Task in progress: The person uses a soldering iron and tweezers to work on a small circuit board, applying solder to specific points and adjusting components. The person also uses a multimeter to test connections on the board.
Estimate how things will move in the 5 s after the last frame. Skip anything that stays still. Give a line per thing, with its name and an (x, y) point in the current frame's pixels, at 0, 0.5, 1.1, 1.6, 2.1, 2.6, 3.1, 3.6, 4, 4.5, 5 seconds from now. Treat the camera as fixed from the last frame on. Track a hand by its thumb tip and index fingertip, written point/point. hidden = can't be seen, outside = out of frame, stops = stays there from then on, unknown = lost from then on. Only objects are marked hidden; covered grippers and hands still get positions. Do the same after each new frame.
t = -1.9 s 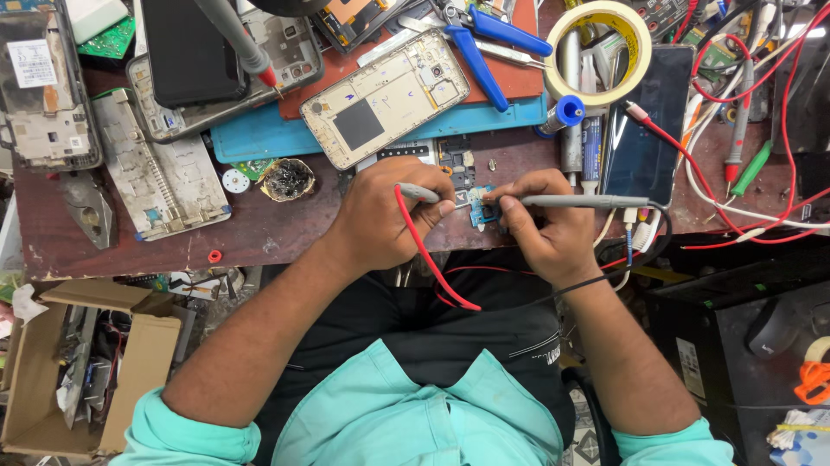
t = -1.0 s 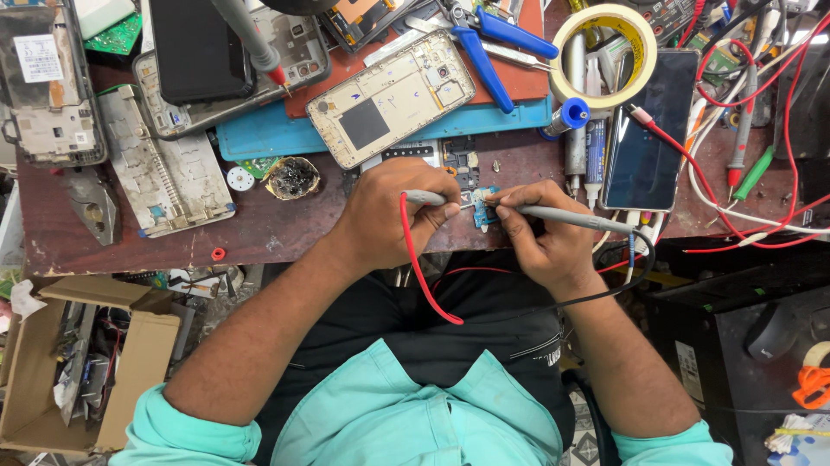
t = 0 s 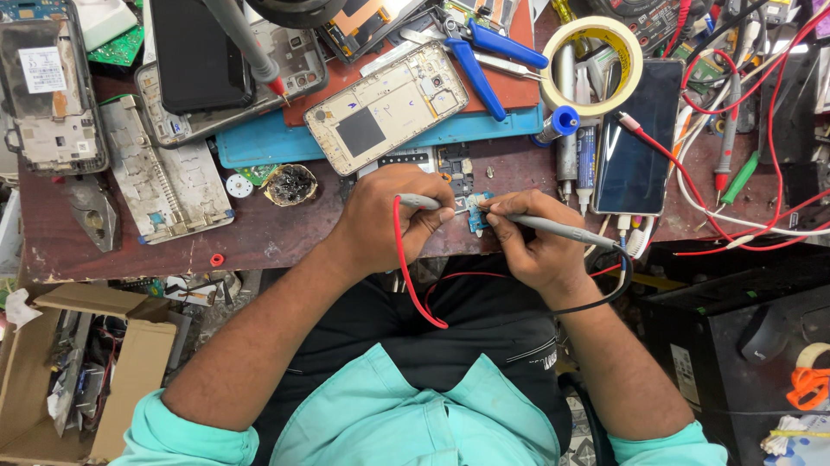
grey multimeter probe with black lead: (551, 227) (547, 237) (518, 273) (513, 284) (505, 279) (532, 261) (532, 261) (527, 265) (525, 265) (562, 182) (555, 178)
right hand: (492, 213)/(499, 210) (492, 218)/(504, 214) (477, 226)/(494, 232) (476, 225)/(490, 233) (476, 227)/(485, 235) (482, 219)/(496, 223) (476, 226)/(493, 229) (477, 224)/(494, 231) (475, 224)/(493, 231) (503, 181)/(505, 186) (497, 185)/(505, 194)

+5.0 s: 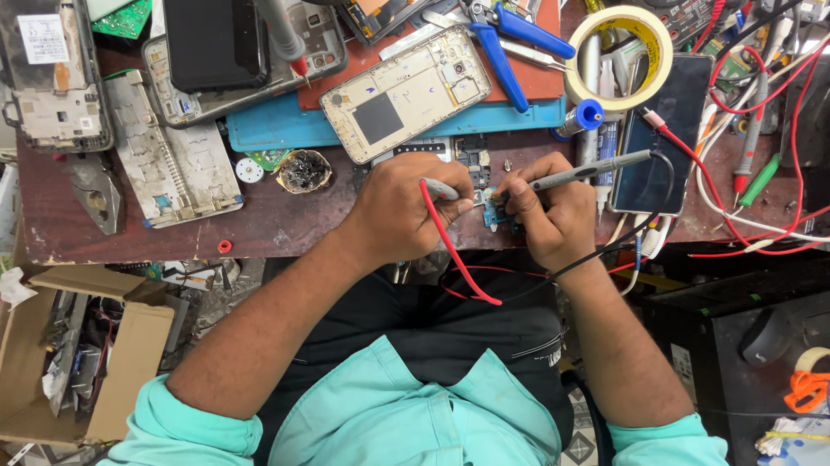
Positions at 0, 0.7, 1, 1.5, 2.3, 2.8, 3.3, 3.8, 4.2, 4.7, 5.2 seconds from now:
grey multimeter probe with black lead: (575, 173) (570, 185) (565, 194) (561, 199) (559, 200) (569, 186) (570, 185) (570, 189) (571, 189) (567, 189) (551, 183)
right hand: (514, 179)/(521, 188) (506, 186)/(517, 192) (502, 190)/(514, 195) (497, 193)/(509, 196) (496, 194)/(509, 195) (506, 185)/(516, 193) (509, 183)/(517, 191) (509, 184)/(519, 192) (509, 185)/(520, 193) (503, 187)/(517, 191) (492, 192)/(500, 187)

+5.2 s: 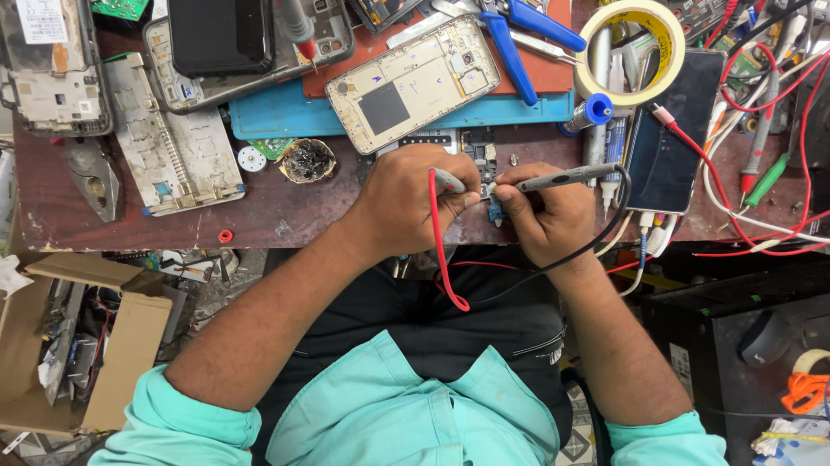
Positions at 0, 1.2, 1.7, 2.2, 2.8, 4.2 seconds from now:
grey multimeter probe with red lead: (450, 180) (449, 180) (449, 180) (450, 180) (436, 193) (422, 204)
grey multimeter probe with black lead: (558, 179) (578, 165) (578, 166) (576, 169) (608, 186) (541, 217)
blue phone circuit board: (494, 205) (494, 205) (494, 205) (494, 205) (494, 205) (475, 195)
left hand: (479, 199)/(464, 193) (474, 197)/(461, 195) (474, 198)/(462, 194) (475, 198)/(462, 194) (479, 199)/(474, 188) (450, 181)/(464, 171)
right hand: (498, 187)/(505, 182) (522, 172)/(521, 179) (518, 174)/(517, 180) (517, 175)/(517, 180) (557, 165)/(559, 156) (486, 218)/(530, 190)

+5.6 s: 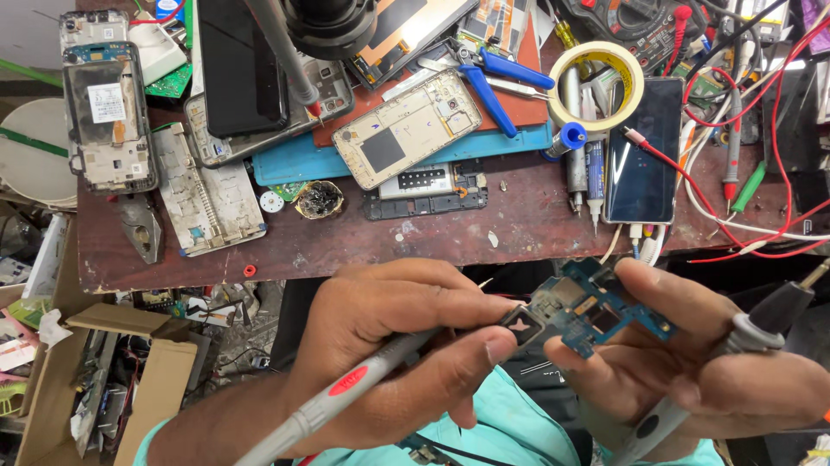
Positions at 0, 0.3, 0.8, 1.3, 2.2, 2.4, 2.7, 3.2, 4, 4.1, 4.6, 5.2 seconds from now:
grey multimeter probe with red lead: (363, 375) (380, 363) (369, 360) (373, 365) (394, 380) (393, 379) (408, 390) (463, 426) hidden hidden hidden hidden
grey multimeter probe with black lead: (713, 369) (679, 319) (669, 316) (695, 343) (707, 344) (704, 344) (700, 335) (652, 332) (652, 365) (644, 362) (649, 364) (668, 377)
blue phone circuit board: (523, 325) (520, 291) (510, 309) (522, 331) (532, 347) (531, 348) (541, 362) (543, 397) (558, 438) (554, 436) (555, 435) (562, 440)
left hand: (495, 349)/(515, 322) (498, 320)/(516, 283) (493, 328)/(516, 292) (501, 350)/(523, 326) (509, 367)/(528, 329) (512, 364)/(529, 329) (519, 401)/(525, 352) (512, 437)/(512, 427) outside outside outside outside/(466, 460)
right hand: (568, 328)/(696, 323) (556, 290)/(678, 291) (544, 295)/(660, 283) (559, 338)/(666, 303) (558, 348)/(666, 307) (559, 347)/(666, 304) (560, 348)/(660, 296) (555, 402)/(625, 335) (609, 435)/(567, 385) (609, 445)/(598, 392) (605, 444)/(571, 390) (594, 439)/(562, 388)

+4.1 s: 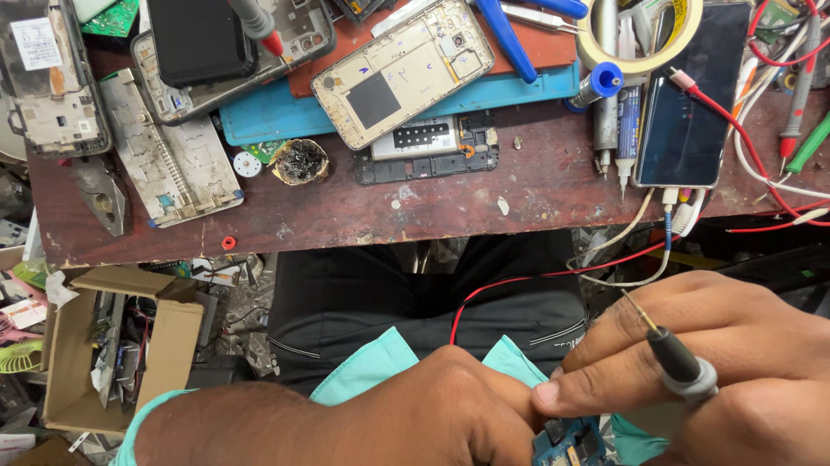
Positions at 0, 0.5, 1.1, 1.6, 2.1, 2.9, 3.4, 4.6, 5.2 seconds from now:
grey multimeter probe with red lead: hidden hidden hidden hidden (480, 451) (440, 402) (434, 398) (414, 329) (414, 329)
grey multimeter probe with black lead: (691, 377) (697, 379) (724, 400) (742, 394) (746, 366) (807, 333) (801, 310) (727, 243) (729, 245)
blue phone circuit board: (568, 444) (566, 438) (581, 443) (584, 440) (583, 427) (594, 383) (585, 373) (552, 301) (549, 302)
left hand: outside outside outside outside/(484, 460) outside/(503, 454) (557, 413)/(545, 430) (550, 404)/(533, 424) (513, 304)/(528, 332) (513, 304)/(533, 334)
right hand: outside/(627, 407) outside/(594, 403) outside/(583, 402) outside/(605, 400) outside/(586, 364) (609, 369)/(668, 357) (609, 352)/(699, 331) (566, 267)/(685, 239) (585, 286)/(704, 286)

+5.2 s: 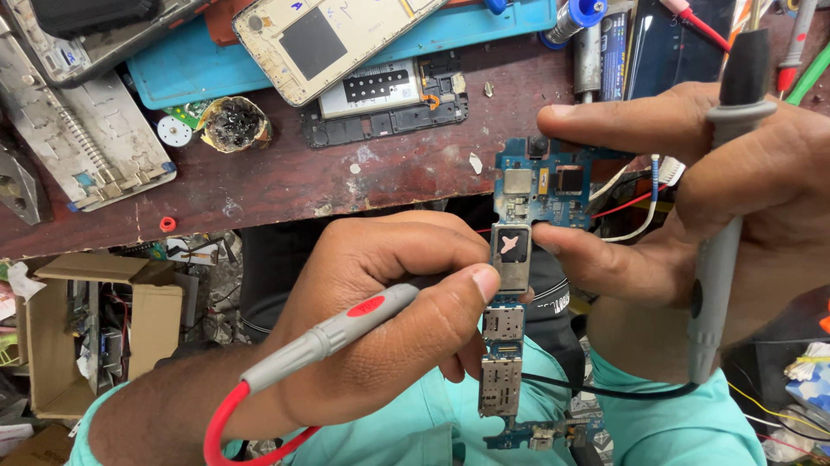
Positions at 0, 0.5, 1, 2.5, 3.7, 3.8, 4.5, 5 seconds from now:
grey multimeter probe with red lead: (363, 315) (364, 315) (364, 314) (306, 108) (265, 81) (285, 95) (289, 101) (289, 101)
grey multimeter probe with black lead: (726, 194) (727, 194) (725, 194) (528, 71) (509, 251) (497, 234) (264, 124) (250, 81)
blue phone circuit board: (512, 278) (513, 278) (512, 278) (439, 61) (458, 87) stops
left hand: (475, 279)/(502, 309) (475, 282)/(502, 308) (477, 281)/(496, 311) (293, 76)/(320, 21) (439, 200)/(491, 127) (394, 199)/(449, 149) (196, 124)/(214, 118) (200, 47)/(206, 27)
right hand: (562, 251)/(696, 244) (565, 253)/(690, 242) (565, 255)/(689, 247) (474, 52)/outside (453, 230)/(460, 196) (476, 235)/(447, 195) (705, 5)/outside outside

